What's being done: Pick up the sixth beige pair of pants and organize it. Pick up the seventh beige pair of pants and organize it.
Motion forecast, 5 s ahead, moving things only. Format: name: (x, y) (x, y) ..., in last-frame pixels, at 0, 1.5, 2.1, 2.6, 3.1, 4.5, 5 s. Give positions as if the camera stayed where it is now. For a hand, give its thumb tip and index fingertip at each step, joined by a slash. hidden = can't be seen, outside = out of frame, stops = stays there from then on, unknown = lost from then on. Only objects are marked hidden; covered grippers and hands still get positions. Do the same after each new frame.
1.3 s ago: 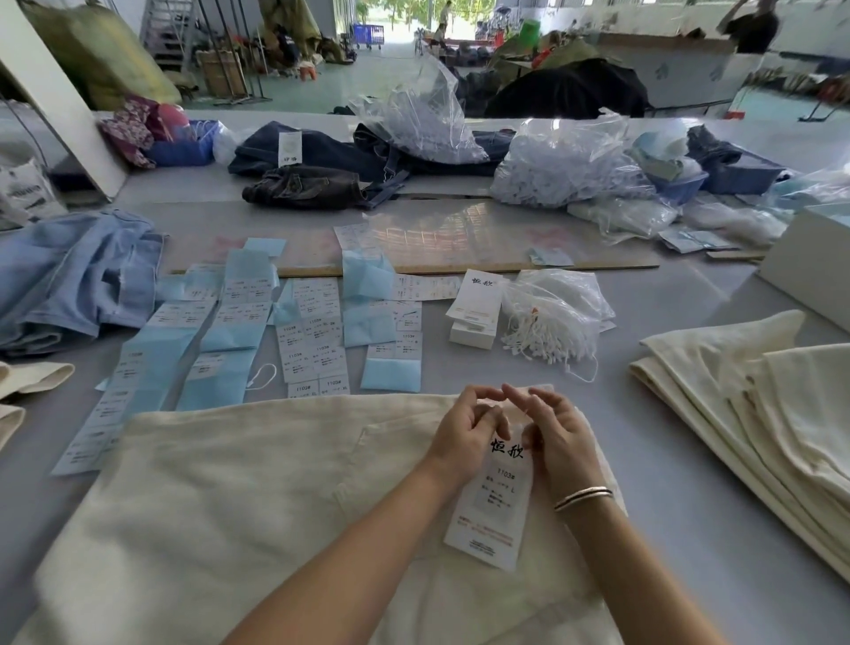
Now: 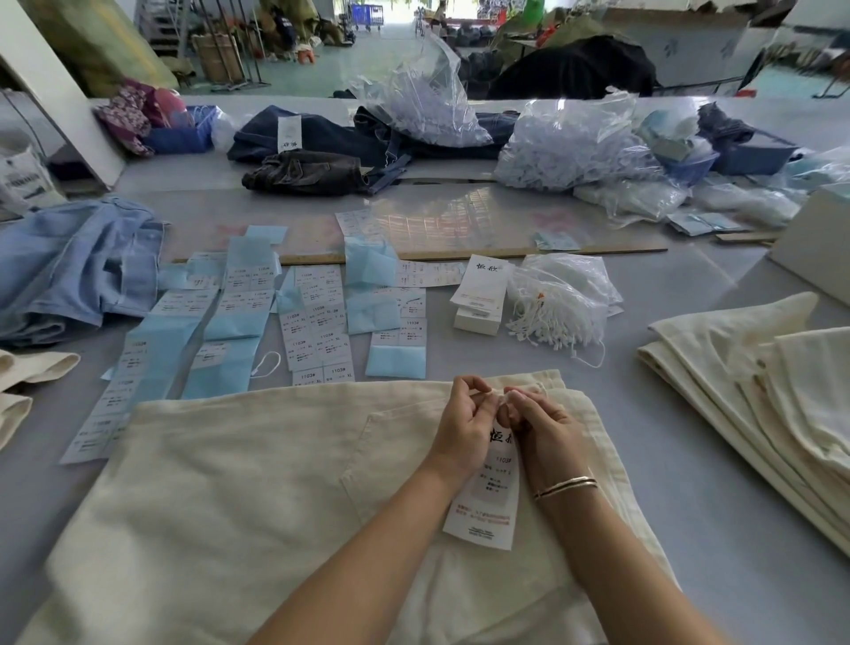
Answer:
beige pants: (345, 519) (345, 519) (345, 519) (346, 550) hidden hidden hidden
left hand: (491, 393)/(490, 392) (479, 389)/(477, 394) (305, 428)/(306, 406) (157, 451)/(129, 413) unknown
right hand: (507, 395)/(503, 396) (490, 400)/(488, 400) (568, 409)/(568, 394) (242, 499)/(146, 440) unknown

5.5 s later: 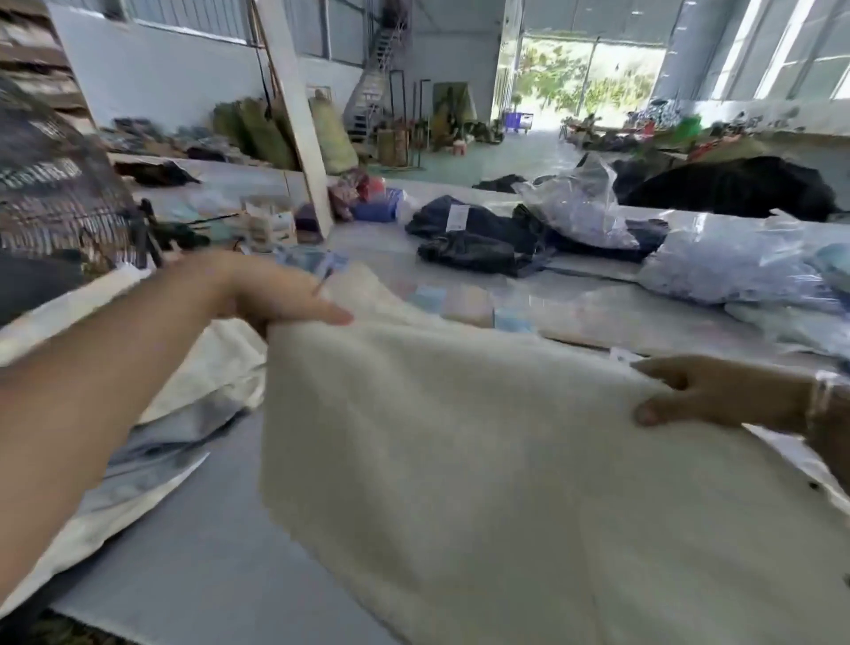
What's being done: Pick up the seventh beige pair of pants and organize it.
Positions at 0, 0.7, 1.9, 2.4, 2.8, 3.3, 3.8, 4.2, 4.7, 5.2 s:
beige pants: hidden (472, 548) (462, 539) (457, 546) (457, 543) (453, 538) (480, 558) stops

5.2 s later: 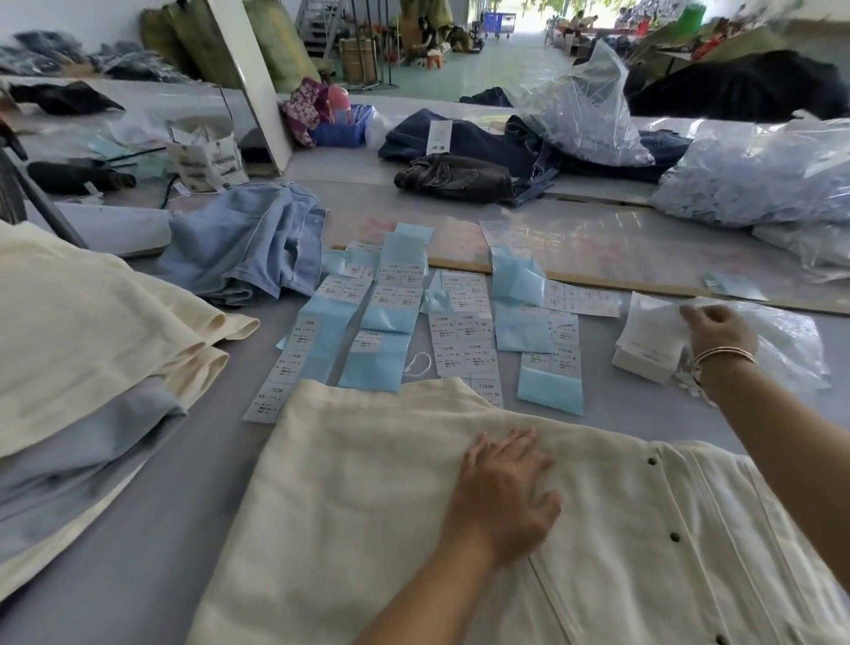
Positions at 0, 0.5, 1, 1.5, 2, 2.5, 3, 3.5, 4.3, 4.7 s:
white hang tag: (664, 323) (485, 418) (460, 421) (456, 424) (426, 386) (381, 352) (380, 352) (380, 351) (468, 371) (508, 477)
blue-backed sticker strip: (462, 328) (462, 328) (462, 328) (461, 326) (471, 336) (476, 346) (476, 351) (472, 350) (477, 329) (477, 329)
small white size sticker: hidden hidden hidden hidden hidden hidden hidden hidden (629, 412) (536, 462)
left hand: (559, 482)/(558, 448) (474, 400)/(486, 395) (446, 408)/(449, 395) (446, 408)/(446, 398) (427, 357)/(438, 352) (441, 340)/(451, 334) (435, 335)/(448, 315) (434, 334)/(446, 314) (462, 330)/(481, 342) (485, 432)/(508, 428)
right hand: (684, 304)/(684, 318) (493, 493)/(489, 481) (460, 364)/(451, 350) (449, 368)/(444, 362) (459, 327)/(461, 331) (448, 324)/(446, 320) (448, 324)/(448, 322) (451, 324)/(452, 322) (623, 414)/(636, 382) (534, 470)/(557, 422)

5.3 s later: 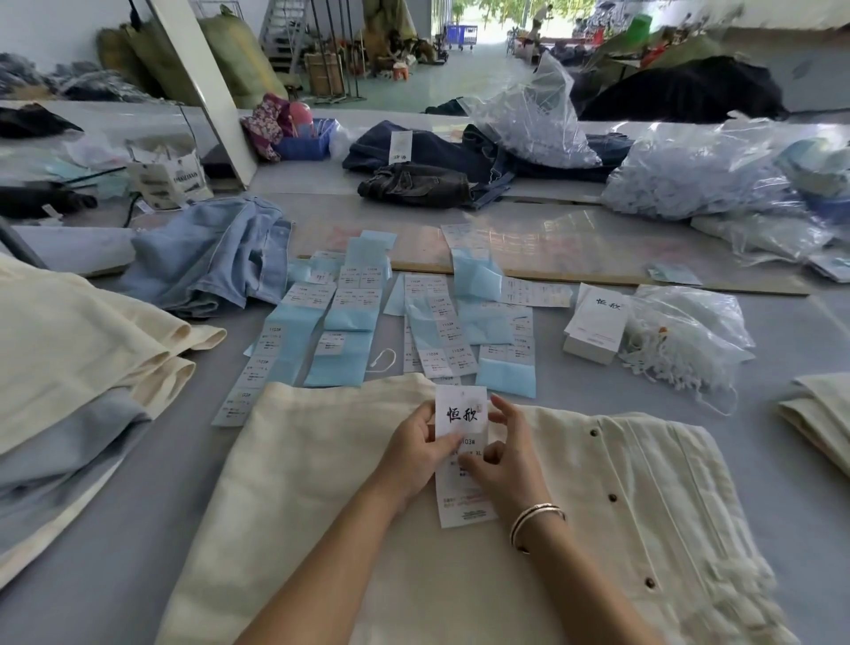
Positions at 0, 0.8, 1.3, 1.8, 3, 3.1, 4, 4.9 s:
white hang tag: (464, 455) (499, 444) (498, 455) (499, 455) (470, 436) (470, 436) (470, 436) (487, 426)
white tag string: hidden hidden hidden (681, 327) (656, 379) (617, 370) (509, 450) (547, 445)
left hand: (463, 432)/(464, 405) (496, 417)/(485, 382) (493, 438)/(495, 406) (495, 437)/(498, 413) (674, 362)/(673, 351) (666, 363)/(687, 372) (516, 442)/(543, 457) (505, 425)/(495, 397)
right hand: (459, 454)/(484, 394) (620, 381)/(615, 369) (654, 358)/(655, 371) (697, 321)/(699, 320) (708, 324)/(711, 341) (677, 339)/(682, 357) (520, 454)/(510, 447) (540, 405)/(535, 414)

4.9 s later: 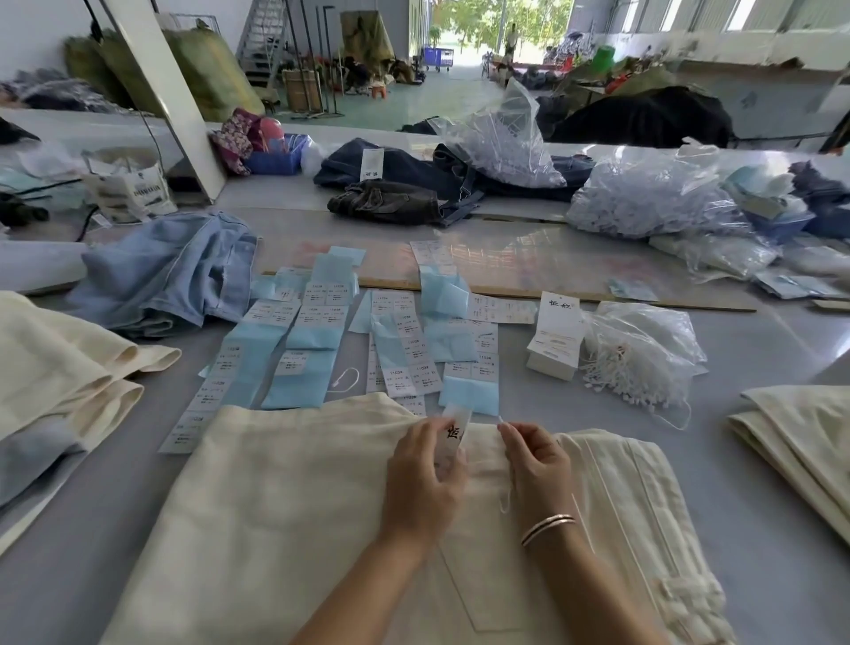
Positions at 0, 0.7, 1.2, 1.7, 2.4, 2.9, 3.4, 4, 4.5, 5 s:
beige pants: (412, 539) (412, 539) (412, 539) (412, 539) (412, 539) (412, 539) (412, 539) (402, 544) (403, 548) (398, 567)
white hang tag: (450, 446) (471, 457) (477, 462) (467, 485) (448, 502) (488, 520) (604, 571) outside outside outside
small white size sticker: hidden hidden hidden hidden (456, 498) (480, 527) hidden hidden hidden hidden
white tag string: (506, 465) (501, 467) (497, 473) (467, 438) (448, 435) (538, 443) outside (623, 509) (594, 496) (567, 481)
left hand: (464, 446)/(455, 417) (478, 483)/(490, 428) (480, 487)/(492, 431) (457, 455)/(471, 434) (415, 444)/(417, 430) (534, 435)/(538, 416) (686, 583)/(663, 557) (611, 502)/(625, 512) (589, 495)/(595, 489) (530, 457)/(551, 458)
right hand: (499, 424)/(494, 434) (492, 440)/(482, 434) (491, 444)/(482, 437) (470, 452)/(463, 443) (481, 454)/(472, 432) (538, 445)/(533, 443) outside (623, 531)/(629, 528) (590, 502)/(590, 504) (627, 525)/(606, 477)

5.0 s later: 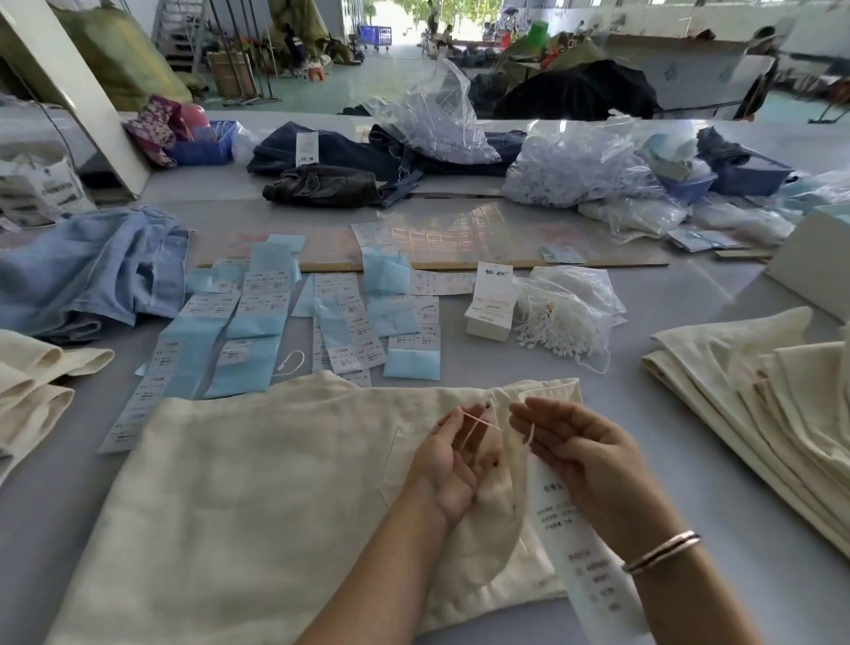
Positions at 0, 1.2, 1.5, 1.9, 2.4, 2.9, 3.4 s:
white hang tag: (582, 559) (562, 554) (537, 565) (515, 553) (514, 554) (551, 563) hidden
white tag string: (494, 424) (506, 417) (504, 431) (503, 435) (500, 433) (500, 446) hidden
left hand: (465, 410)/(483, 408) (507, 421)/(500, 397) (500, 429)/(495, 406) (497, 435)/(493, 418) (497, 436)/(489, 422) (499, 444)/(485, 431) (230, 480)/(239, 472)
right hand: (542, 453)/(521, 413) (510, 415)/(498, 405) (509, 431)/(496, 425) (510, 429)/(497, 425) (507, 432)/(491, 427) (504, 448)/(499, 449) (402, 378)/(384, 355)

